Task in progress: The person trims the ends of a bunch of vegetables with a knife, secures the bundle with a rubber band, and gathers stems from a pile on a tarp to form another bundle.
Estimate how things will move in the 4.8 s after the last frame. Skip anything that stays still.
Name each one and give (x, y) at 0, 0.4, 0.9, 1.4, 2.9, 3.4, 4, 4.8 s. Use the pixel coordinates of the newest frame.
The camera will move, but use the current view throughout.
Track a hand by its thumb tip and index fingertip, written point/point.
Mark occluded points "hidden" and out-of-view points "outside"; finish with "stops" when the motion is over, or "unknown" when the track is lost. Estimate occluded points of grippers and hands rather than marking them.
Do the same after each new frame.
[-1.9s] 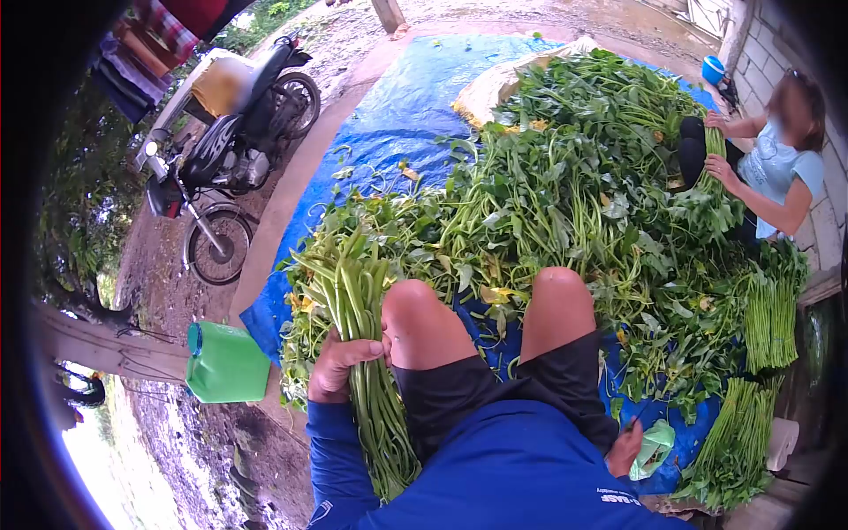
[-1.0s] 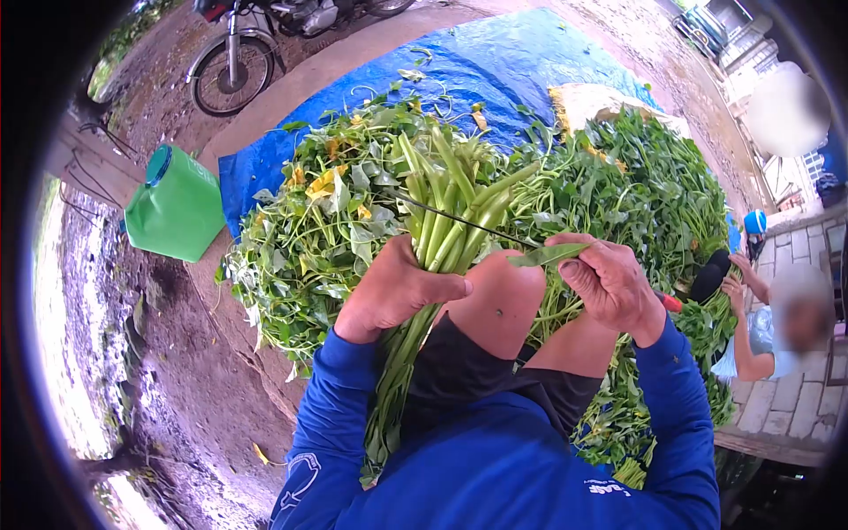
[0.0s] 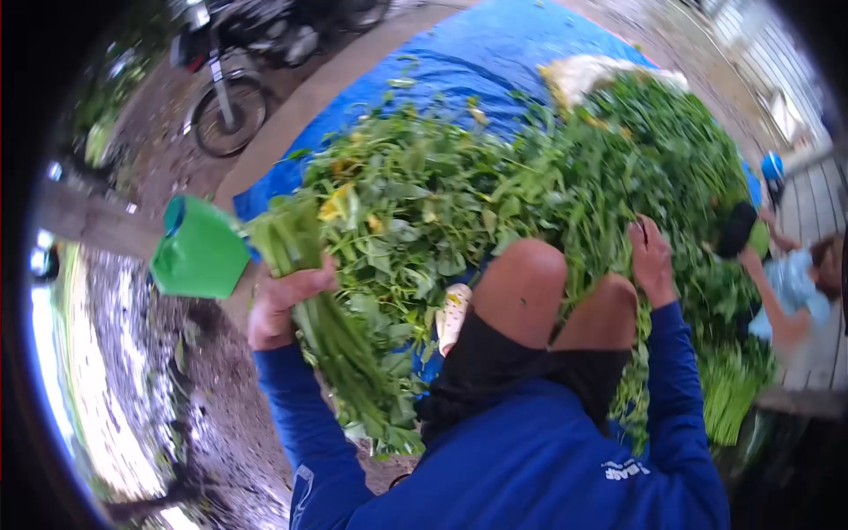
thick bunch of leafy green stalks: (325, 318) (585, 388) (589, 404) (589, 395) (396, 309) (619, 397) (631, 395) (636, 391)
long knife with red-tipped handle: (644, 233) (604, 402) (594, 407) stops
left hand: (323, 279)/(317, 243) (605, 393)/(599, 364) (604, 421)/(613, 400) (611, 417)/(620, 377) (424, 290)/(433, 265) (636, 394)/(626, 372) (641, 394)/(634, 379) (634, 408)/(635, 374)
right hand: (634, 225)/(636, 217) (595, 410)/(598, 411) (658, 375)/(660, 360) (671, 345)/(675, 340) (617, 395)/(617, 396) (607, 473)/(606, 471) (612, 479)/(612, 479) (656, 376)/(659, 365)

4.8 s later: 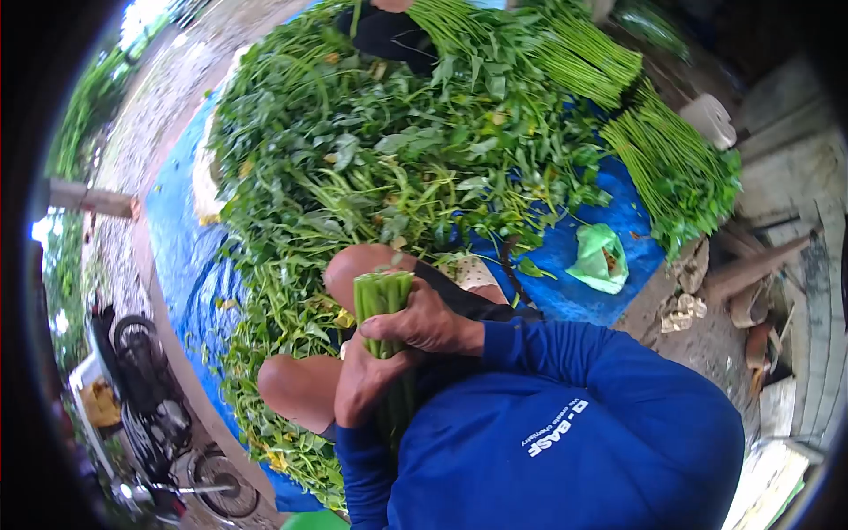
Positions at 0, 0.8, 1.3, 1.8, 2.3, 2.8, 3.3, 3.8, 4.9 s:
thick bunch of leafy green stalks: (390, 347) (386, 344) (413, 344) (395, 335) (366, 344) (390, 361) (383, 347) (389, 348) (277, 428)
red rubber band: hidden hidden (409, 329) (407, 322) (378, 341) (391, 353) (393, 332) (399, 334) (261, 411)
left hand: (413, 352)/(391, 316) (343, 285)/(383, 293) (387, 296)/(381, 312) (354, 294)/(369, 327) (317, 334)/(343, 332) (354, 349)/(352, 319) (413, 358)/(390, 339) (416, 369)/(382, 350) (294, 416)/(275, 390)
right hand: (367, 329)/(362, 311) (377, 336)/(365, 302) (449, 307)/(438, 302) (458, 342)/(442, 346) (429, 318)/(433, 320) (383, 294)/(369, 329) (392, 295)/(381, 280) (403, 303)/(381, 290) (228, 381)/(213, 324)

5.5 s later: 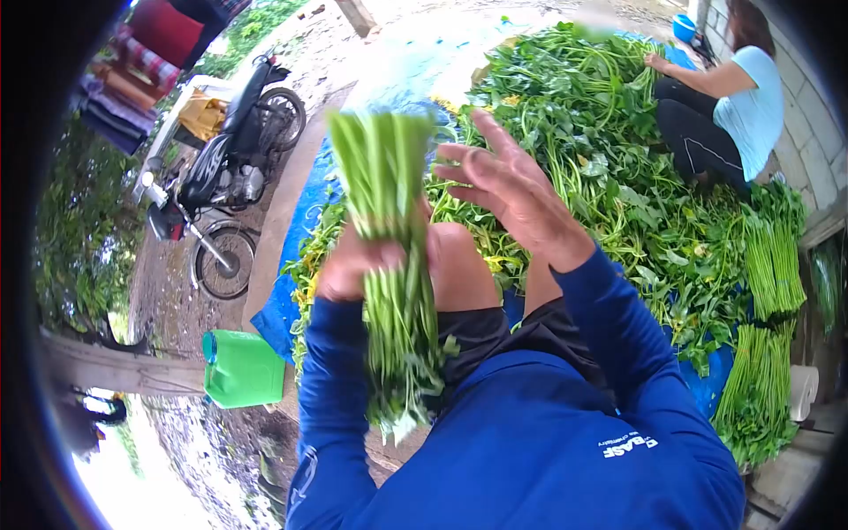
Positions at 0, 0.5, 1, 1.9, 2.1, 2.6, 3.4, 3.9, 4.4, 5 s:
thick bunch of leafy green stalks: (392, 265) (465, 61) (573, 65) (631, 146) (643, 157) (813, 344) (748, 383) stops
red rubber band: (387, 221) (479, 78) outside hidden hidden (832, 282) hidden hidden hidden hidden
left hand: (400, 258)/(428, 205) outside outside (711, 83)/(696, 80) (734, 117)/(729, 103) (655, 194)/(645, 182) (635, 355)/(647, 332) (632, 525)/(638, 500) (487, 174)/(480, 167) (464, 195)/(458, 179)
right hand: (467, 157)/(476, 121) outside (576, 87)/(622, 6) (659, 172)/(712, 142) (682, 227)/(751, 191) unknown

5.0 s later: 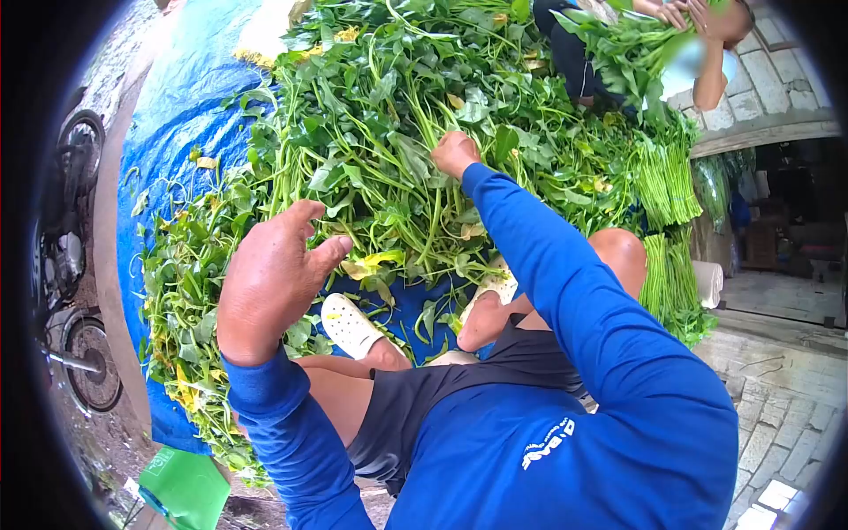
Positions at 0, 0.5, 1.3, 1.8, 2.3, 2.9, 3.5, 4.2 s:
loose bunch of leafy green stems: (440, 143) (477, 101) (311, 198) (309, 242) (323, 244) (268, 264) (284, 252) (289, 202)
left hand: (338, 245)/(313, 211) (350, 231)/(336, 212) (271, 186)/(305, 193) (289, 212)/(307, 210) (294, 221)/(319, 221) (228, 227)/(255, 237) (267, 215)/(292, 229) (325, 229)/(334, 251)
right hand: (437, 150)/(443, 152) (491, 128)/(482, 118) (400, 285)/(395, 249) (427, 311)/(423, 290) (415, 322)/(404, 334) (428, 246)/(426, 249) (418, 165)/(415, 166) (446, 229)/(449, 188)

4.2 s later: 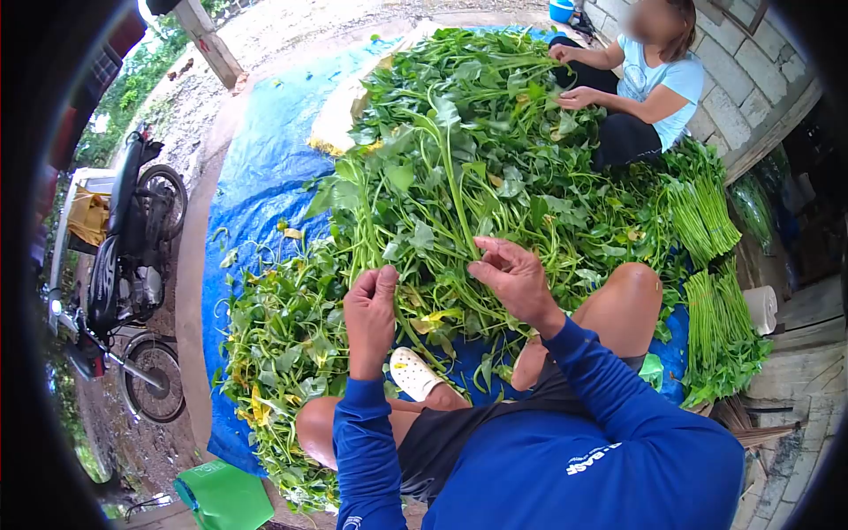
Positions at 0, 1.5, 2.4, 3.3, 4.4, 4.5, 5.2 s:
loose bunch of leafy green stems: (367, 252) (347, 264) (351, 252) (380, 281) (331, 276) (336, 276) (387, 270)
left hand: (390, 268)/(397, 286) (353, 252)/(367, 277) (374, 257)/(383, 278) (392, 265)/(397, 274) (340, 254)/(347, 273) (343, 254)/(351, 273) (403, 265)/(414, 268)
right hand: (472, 271)/(473, 243) (459, 240)/(460, 238) (449, 203)/(452, 194) (416, 332)/(430, 320) (460, 251)/(459, 253) (465, 247)/(459, 249) (455, 280)/(446, 281)

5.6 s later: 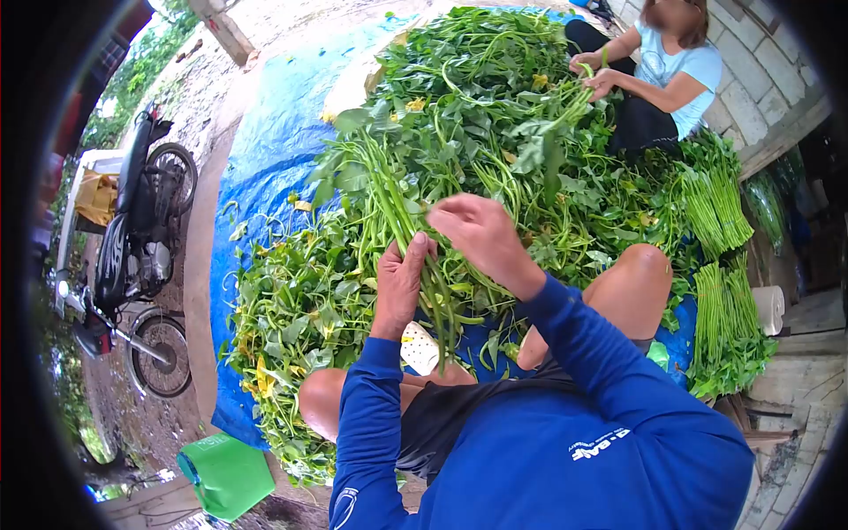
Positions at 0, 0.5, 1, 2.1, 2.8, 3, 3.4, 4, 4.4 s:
loose bunch of leafy green stems: (401, 232) (405, 245) (386, 243) (356, 236) (408, 230) (398, 246) (346, 255) (353, 253) (363, 254)
left hand: (420, 237)/(432, 247) (404, 235)/(424, 251) (373, 226)/(387, 247) (369, 217)/(372, 233) (419, 234)/(430, 242) (409, 238)/(425, 245) (352, 228)/(355, 241) (361, 222)/(364, 233) (376, 233)/(380, 244)
right hand: (433, 217)/(432, 218) (434, 243)/(430, 238) (438, 329)/(436, 323) (474, 217)/(479, 215) (443, 249)/(436, 234) (416, 261)/(409, 244) (488, 229)/(486, 234) (484, 278)/(487, 276) (500, 241)/(494, 237)

